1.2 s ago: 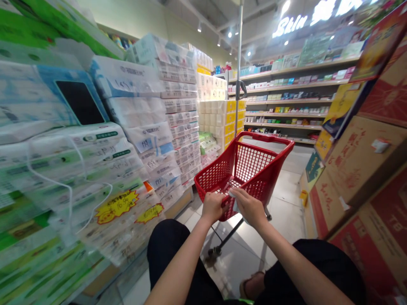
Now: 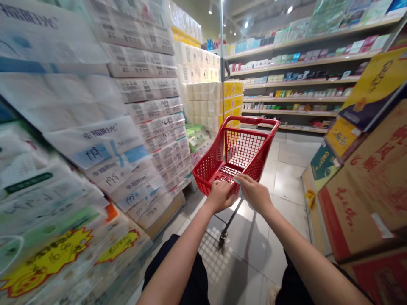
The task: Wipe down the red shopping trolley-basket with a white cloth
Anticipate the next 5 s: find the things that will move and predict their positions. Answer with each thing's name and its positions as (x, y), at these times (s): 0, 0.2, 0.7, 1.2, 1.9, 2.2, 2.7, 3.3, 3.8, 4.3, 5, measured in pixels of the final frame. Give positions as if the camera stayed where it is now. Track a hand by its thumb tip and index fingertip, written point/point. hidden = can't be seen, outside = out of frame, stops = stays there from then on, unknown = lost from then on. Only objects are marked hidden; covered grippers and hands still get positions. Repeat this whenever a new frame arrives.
red shopping trolley: (234, 163) (231, 161) (224, 161) (226, 160) stops
white cloth: (238, 183) (239, 181) (230, 187) (239, 189) (245, 188) (250, 188) (246, 188) (257, 187) (254, 187) (252, 190) (241, 197)
left hand: (235, 196)/(234, 190) (228, 193)/(228, 185) (217, 189)/(220, 181) (219, 186)/(221, 185) (230, 193)/(234, 186) (228, 193)/(234, 184) (233, 195)/(237, 184) (234, 197)/(238, 185) (233, 199)/(236, 187) stops
right hand: (242, 185)/(235, 176) (243, 182)/(235, 175) (235, 191)/(227, 183) (241, 191)/(237, 181) (249, 193)/(243, 183) (253, 188)/(247, 179) (250, 189)/(244, 181) (260, 185)/(254, 176) (259, 189)/(252, 179) (255, 191)/(248, 181) (245, 197)/(237, 185)

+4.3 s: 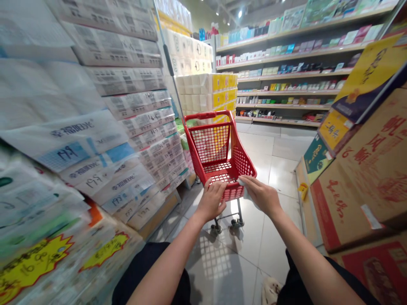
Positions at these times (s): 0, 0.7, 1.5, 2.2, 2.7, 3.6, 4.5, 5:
red shopping trolley: (219, 158) (219, 158) (218, 153) (225, 161) (224, 169) (218, 182) (215, 190) (215, 191)
white cloth: (244, 186) (232, 194) (224, 185) (264, 194) (240, 214) (269, 222) (231, 252) (238, 247)
left hand: (225, 199)/(229, 185) (222, 199)/(230, 185) (220, 188)/(220, 189) (239, 201)/(237, 202) (233, 213)/(231, 212) (226, 233)/(224, 232) (221, 242)/(221, 239) (222, 243)/(222, 240)
right hand: (247, 187)/(239, 178) (236, 194)/(228, 183) (229, 189)/(223, 179) (270, 192)/(262, 182) (246, 218)/(239, 203) (267, 219)/(262, 210) (245, 265)/(230, 247) (248, 259)/(236, 238)

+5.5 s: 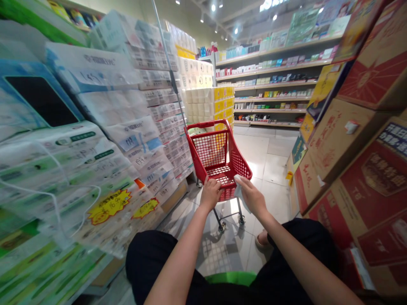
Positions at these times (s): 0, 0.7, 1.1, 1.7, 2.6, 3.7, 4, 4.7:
white cloth: (238, 186) (229, 190) (225, 193) (219, 191) (217, 187) (217, 184) (220, 183) (232, 184)
left hand: (223, 190)/(222, 188) (224, 189)/(223, 187) (220, 181)/(221, 177) (219, 182)/(224, 179) (216, 190)/(222, 183) (233, 193)/(233, 189) (225, 186)/(226, 180) (249, 195)/(248, 185)
right hand: (244, 189)/(236, 179) (234, 194)/(228, 183) (235, 190)/(233, 173) (240, 194)/(231, 183) (245, 192)/(237, 180) (238, 195)/(230, 179) (248, 196)/(239, 182) (249, 193)/(247, 190)

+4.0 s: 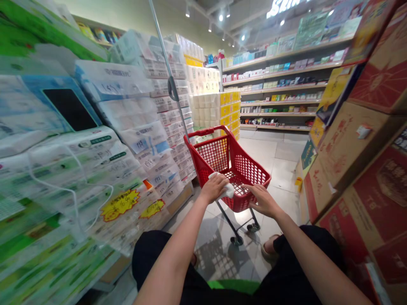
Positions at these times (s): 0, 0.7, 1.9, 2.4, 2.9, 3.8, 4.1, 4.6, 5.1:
red shopping trolley: (225, 168) (225, 169) (225, 170) (223, 171) (222, 172) (217, 174) stops
white cloth: (224, 186) (236, 188) (224, 182) (237, 188) (220, 182) (211, 180) (220, 182) (206, 176) (232, 184)
left hand: (228, 190)/(230, 183) (253, 199)/(252, 189) (233, 192)/(241, 185) (247, 200)/(256, 192) (237, 191)/(240, 184) (220, 187)/(228, 177) (232, 192)/(237, 180) (209, 186)/(220, 175) (242, 197)/(247, 183)
right hand: (252, 200)/(243, 186) (254, 197)/(251, 194) (255, 199)/(259, 201) (257, 201)/(261, 202) (256, 201)/(255, 198) (255, 200)/(252, 190) stops

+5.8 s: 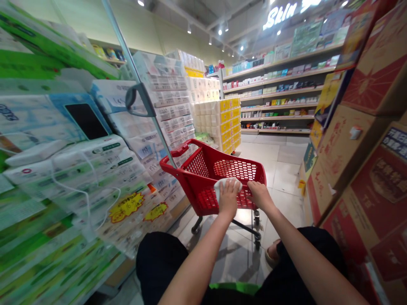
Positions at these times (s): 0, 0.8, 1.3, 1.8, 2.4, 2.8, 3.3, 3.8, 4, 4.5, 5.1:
white cloth: (226, 185) (192, 179) (218, 182) (222, 183) (232, 186) (215, 184) (225, 186) (208, 183) (214, 184) (204, 183) (203, 183)
left hand: (234, 194)/(239, 182) (204, 185)/(208, 176) (225, 192)/(232, 180) (223, 193)/(228, 179) (233, 198)/(238, 182) (222, 193)/(224, 179) (234, 194)/(238, 182) (215, 187)/(219, 178) (223, 191)/(228, 180) (212, 191)/(216, 179) (213, 189)/(216, 177)
right hand: (250, 194)/(248, 189) (250, 194)/(249, 190) (249, 194)/(248, 189) (249, 194)/(248, 190) (249, 194)/(248, 190) (247, 195)/(246, 190) (237, 196)/(236, 178) (239, 193)/(238, 184) (231, 192)/(229, 184) (236, 191)/(234, 184) (238, 188)/(234, 184)

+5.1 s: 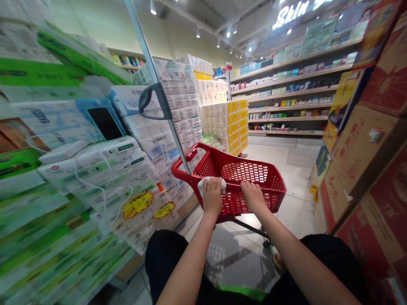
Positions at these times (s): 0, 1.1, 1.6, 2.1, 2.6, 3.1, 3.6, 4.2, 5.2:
white cloth: (210, 184) (211, 183) (235, 189) (223, 185) (224, 190) (216, 183) (219, 186) (225, 191) (234, 203)
left hand: (220, 190)/(223, 178) (226, 191)/(221, 178) (243, 196)/(246, 185) (228, 191)/(235, 184) (233, 200)/(238, 189) (222, 191)/(226, 182) (222, 193)/(227, 183) (227, 199)/(235, 189) (220, 194)/(228, 184)
right hand: (245, 191)/(241, 186) (244, 196)/(240, 186) (255, 197)/(255, 193) (243, 197)/(242, 192) (241, 206)/(244, 203) (238, 205)/(242, 203) (237, 205)/(241, 203) (238, 205)/(241, 202) (242, 198)/(239, 190)

